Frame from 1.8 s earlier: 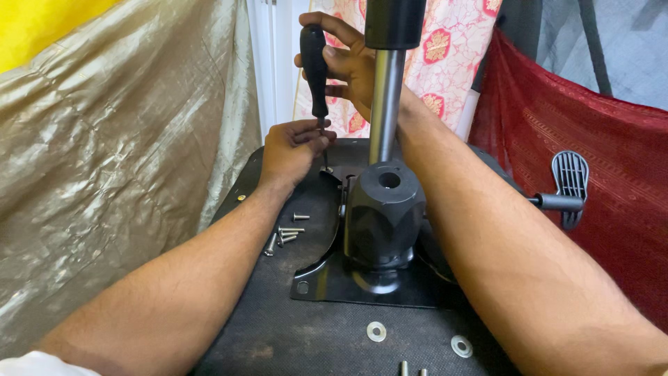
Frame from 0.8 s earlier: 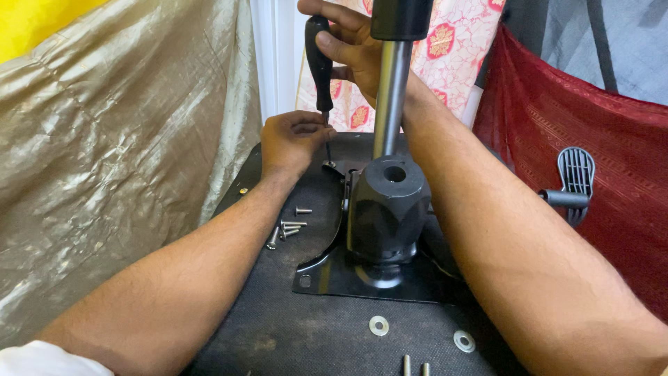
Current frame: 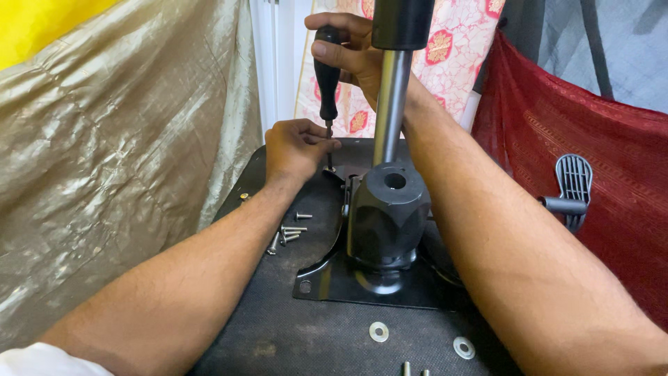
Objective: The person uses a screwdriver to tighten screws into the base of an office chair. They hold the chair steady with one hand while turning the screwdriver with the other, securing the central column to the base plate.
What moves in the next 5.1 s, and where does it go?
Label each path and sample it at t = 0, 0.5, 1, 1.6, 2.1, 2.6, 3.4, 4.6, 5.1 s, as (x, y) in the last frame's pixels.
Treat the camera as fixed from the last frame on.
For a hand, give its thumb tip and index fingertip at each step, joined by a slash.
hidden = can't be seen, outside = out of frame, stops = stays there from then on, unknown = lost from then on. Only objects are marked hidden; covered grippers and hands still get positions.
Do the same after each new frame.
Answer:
left hand: (338, 144)/(327, 137) (329, 140)/(334, 125) (333, 137)/(328, 130) (336, 138)/(328, 132) (338, 141)/(334, 133) (336, 142)/(333, 131) (337, 144)/(327, 137) (339, 146)/(328, 138) (328, 144)/(331, 128)
right hand: (313, 51)/(311, 23) (332, 37)/(312, 20) (323, 46)/(318, 21) (326, 50)/(319, 14) (338, 38)/(333, 20) (340, 35)/(321, 17) (320, 61)/(318, 18) (319, 56)/(320, 17) (347, 36)/(334, 10)

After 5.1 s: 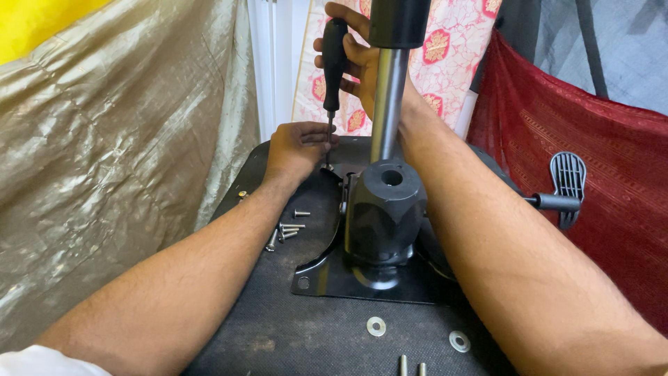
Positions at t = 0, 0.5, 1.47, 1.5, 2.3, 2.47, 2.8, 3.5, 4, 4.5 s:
black-handled screwdriver: (333, 86) (338, 90) (336, 91) (336, 91) (333, 89) (334, 89) (344, 90) (339, 88) (345, 92) (339, 85)
left hand: (327, 144)/(330, 128) (331, 146)/(330, 138) (332, 149)/(336, 134) (332, 149)/(336, 134) (326, 154)/(337, 142) (326, 154)/(336, 142) (328, 152)/(332, 142) (333, 154)/(328, 141) (334, 150)/(329, 141) (335, 145)/(332, 136)
right hand: (346, 37)/(333, 11) (341, 32)/(329, 22) (335, 37)/(330, 17) (331, 38)/(330, 16) (341, 36)/(330, 16) (344, 33)/(333, 18) (334, 40)/(335, 22) (345, 37)/(351, 8) (338, 43)/(343, 19) (324, 56)/(333, 21)

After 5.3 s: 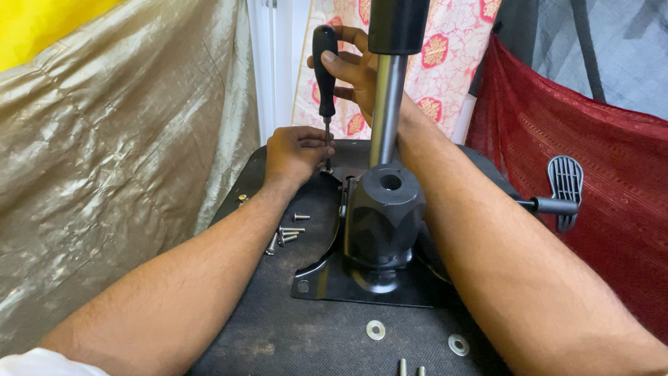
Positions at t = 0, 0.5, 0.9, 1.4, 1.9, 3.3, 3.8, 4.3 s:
right hand: (324, 59)/(330, 32) (316, 74)/(323, 48) (335, 52)/(324, 43) (338, 50)/(328, 35) (319, 64)/(319, 53) (327, 65)/(324, 50) (314, 80)/(325, 57) (323, 79)/(333, 41)

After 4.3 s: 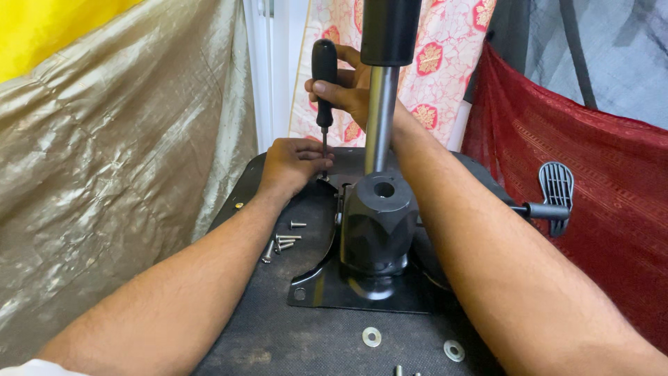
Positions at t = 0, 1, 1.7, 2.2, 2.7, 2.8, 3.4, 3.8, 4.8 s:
right hand: (318, 88)/(328, 51) (327, 72)/(327, 45) (321, 71)/(322, 50) (332, 64)/(323, 49) (316, 79)/(317, 58) (314, 83)/(315, 60) (329, 67)/(324, 44) (319, 76)/(322, 47) (332, 60)/(329, 39)

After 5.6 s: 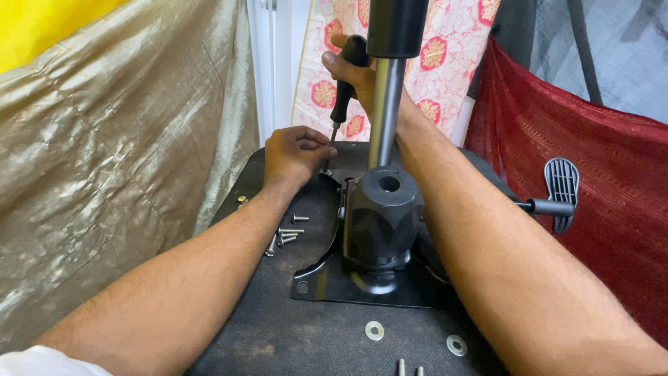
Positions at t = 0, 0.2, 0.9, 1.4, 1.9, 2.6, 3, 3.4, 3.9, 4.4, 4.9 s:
black-handled screwdriver: (341, 99) (340, 98) (329, 95) (327, 97) (326, 95) (320, 96) (326, 96) (328, 95) (324, 97) (324, 95) (330, 96)
right hand: (327, 63)/(338, 43) (322, 60)/(339, 37) (334, 52)/(331, 36) (322, 63)/(323, 52) (331, 54)/(326, 49) (326, 57)/(325, 48) (322, 64)/(323, 50) (341, 51)/(330, 41) (319, 66)/(322, 53) (335, 53)/(327, 42) (322, 63)/(321, 55)

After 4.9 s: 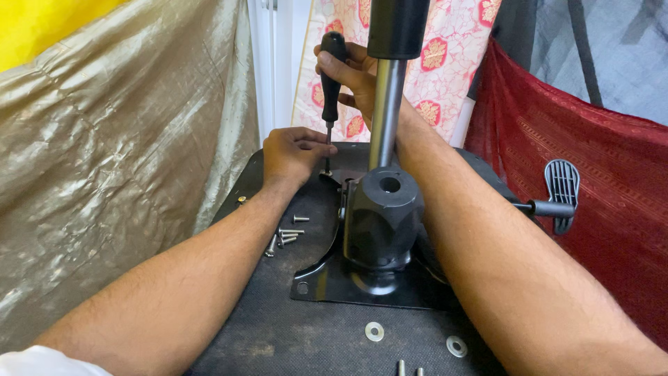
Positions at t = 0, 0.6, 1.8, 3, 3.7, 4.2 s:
right hand: (323, 64)/(322, 56) (338, 53)/(325, 50) (330, 56)/(320, 52) (332, 58)/(332, 45) (328, 66)/(333, 45) (321, 70)/(328, 47)

